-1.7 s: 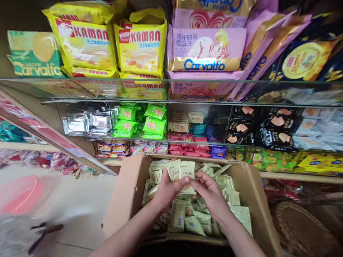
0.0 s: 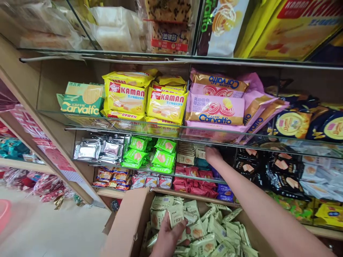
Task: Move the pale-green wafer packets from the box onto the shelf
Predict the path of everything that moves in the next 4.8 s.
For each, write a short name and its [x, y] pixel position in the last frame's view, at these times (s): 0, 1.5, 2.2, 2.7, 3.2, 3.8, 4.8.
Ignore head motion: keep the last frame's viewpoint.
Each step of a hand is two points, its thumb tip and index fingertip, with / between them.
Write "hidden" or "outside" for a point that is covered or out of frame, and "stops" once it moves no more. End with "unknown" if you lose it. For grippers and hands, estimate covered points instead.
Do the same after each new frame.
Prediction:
pale-green wafer packet: [201, 153] [209, 155] [209, 155] hidden hidden hidden hidden
pale-green wafer packet: [176, 218] [206, 211] [204, 224] [206, 157] [204, 155] [202, 153] [207, 157]
left hand: [187, 219]/[183, 219] [203, 215]/[197, 206] [202, 224]/[199, 216] [192, 225]/[189, 222] [193, 229]/[189, 229] [194, 233]/[191, 234] [194, 227]/[194, 214]
right hand: [202, 153]/[204, 151] [215, 210]/[210, 214] [203, 239]/[199, 224] [213, 160]/[211, 160] unknown

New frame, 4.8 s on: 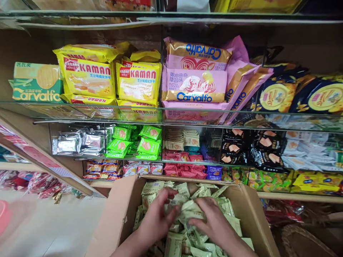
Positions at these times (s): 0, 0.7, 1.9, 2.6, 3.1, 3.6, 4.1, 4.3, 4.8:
pale-green wafer packet: [191, 211] [185, 199] [191, 143] [190, 140] [193, 145] [193, 145] [193, 145] [193, 145] hidden
pale-green wafer packet: hidden [176, 185] [168, 208] [170, 202] [177, 204] [194, 215] [188, 199] [187, 202] [192, 148]
left hand: [178, 207]/[179, 196] [176, 184]/[174, 173] [171, 198]/[172, 198] [171, 195]/[171, 191] [180, 203]/[175, 186] [196, 220]/[191, 200] [180, 193]/[179, 198] [174, 191]/[176, 196] [177, 201]/[175, 200]
right hand: [192, 219]/[191, 207] [193, 203]/[193, 200] [199, 142]/[197, 142] [195, 148]/[196, 134] [186, 187]/[185, 180] [191, 201]/[194, 209] [192, 209]/[188, 203] [195, 208]/[191, 200] [197, 149]/[197, 146]

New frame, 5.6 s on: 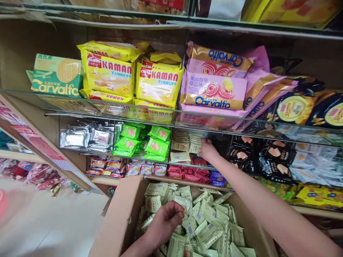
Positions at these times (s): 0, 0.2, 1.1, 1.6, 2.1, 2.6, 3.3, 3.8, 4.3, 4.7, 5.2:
pale-green wafer packet: [180, 157] [180, 157] [180, 147] stops
left hand: [186, 212]/[183, 214] [186, 214]/[183, 215] [186, 216]/[183, 218] [186, 216]/[183, 219] [186, 216]/[183, 218] [186, 215]/[183, 218] [186, 216]/[183, 219] [186, 216]/[183, 219] [186, 216]/[183, 218] [178, 222]/[183, 222] [183, 207]/[184, 195]
right hand: [199, 155]/[201, 141] [195, 157]/[195, 146] [187, 144]/[188, 147] [184, 144]/[189, 147] [183, 143]/[187, 147] [181, 147]/[187, 148] [181, 148]/[187, 150] [181, 148]/[187, 148] [179, 147]/[187, 149] [184, 203]/[187, 205] [192, 210]/[189, 206]

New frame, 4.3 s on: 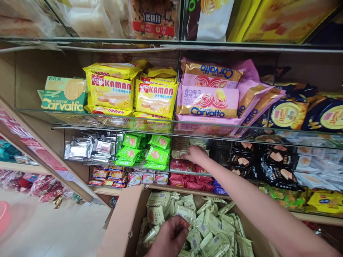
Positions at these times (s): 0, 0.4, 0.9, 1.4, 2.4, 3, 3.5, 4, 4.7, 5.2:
pale-green wafer packet: [185, 213] [184, 213] [191, 217] [202, 213] [200, 214] [194, 213] [202, 163] [182, 157] stops
left hand: [189, 229]/[187, 231] [182, 235]/[187, 235] [186, 218]/[186, 206] [193, 202]/[199, 207] [191, 204]/[189, 194] [188, 201]/[186, 191] [177, 203]/[178, 204] [186, 219]/[184, 221] [188, 237]/[192, 232] [190, 252]/[198, 236]
right hand: [180, 155]/[188, 156] [187, 214]/[191, 217] [196, 222]/[193, 217] [211, 219]/[208, 207] [213, 240]/[207, 234] [206, 217]/[205, 212] [209, 165]/[207, 163] [187, 160]/[189, 156] [194, 162]/[198, 163] [207, 221]/[200, 223]

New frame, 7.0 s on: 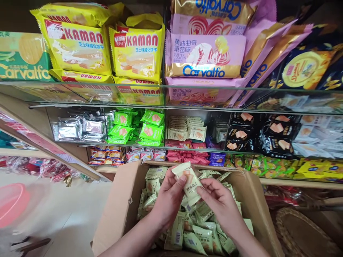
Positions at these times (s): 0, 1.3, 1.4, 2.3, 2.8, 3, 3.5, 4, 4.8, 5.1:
pale-green wafer packet: [188, 183] [193, 188] [192, 188] [177, 137] stops
pale-green wafer packet: hidden hidden hidden hidden hidden hidden [187, 200] [193, 192] [187, 190] [186, 185]
left hand: [187, 177]/[185, 169] [182, 173]/[187, 176] [180, 174]/[185, 176] [180, 189]/[183, 194] [189, 231]/[187, 214] [187, 228]/[186, 216] [190, 207]/[193, 189] [195, 177]/[190, 168] [182, 176]/[181, 180] [173, 175]/[175, 179]
right hand: [200, 191]/[199, 186] [204, 185]/[203, 184] [201, 189]/[200, 180] [183, 139]/[185, 134] [190, 177]/[192, 180] [198, 234]/[197, 221] [196, 207]/[194, 214] [199, 178]/[197, 179] [191, 195]/[187, 188] [195, 188]/[191, 180]

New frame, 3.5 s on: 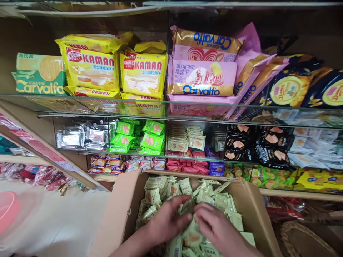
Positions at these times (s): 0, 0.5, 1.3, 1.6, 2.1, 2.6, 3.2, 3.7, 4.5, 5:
pale-green wafer packet: [188, 209] [193, 201] [187, 199] [186, 194] [177, 146] stops
pale-green wafer packet: hidden hidden hidden hidden hidden hidden hidden hidden [198, 188] [196, 182]
left hand: [191, 217]/[193, 198] [195, 186]/[190, 176] [183, 184]/[181, 188] [174, 184]/[175, 187] [177, 190]/[176, 193] [179, 193]/[180, 196] [185, 236]/[188, 223] [186, 234]/[188, 220] [190, 183]/[190, 181] [194, 191]/[179, 166]
right hand: [197, 216]/[194, 224] [199, 187]/[197, 188] [191, 204]/[188, 196] [195, 196]/[191, 188] [184, 148]/[184, 144] [180, 150]/[185, 142] [197, 231]/[184, 214] [197, 211]/[189, 216] [210, 182]/[208, 185] [197, 217]/[186, 204]

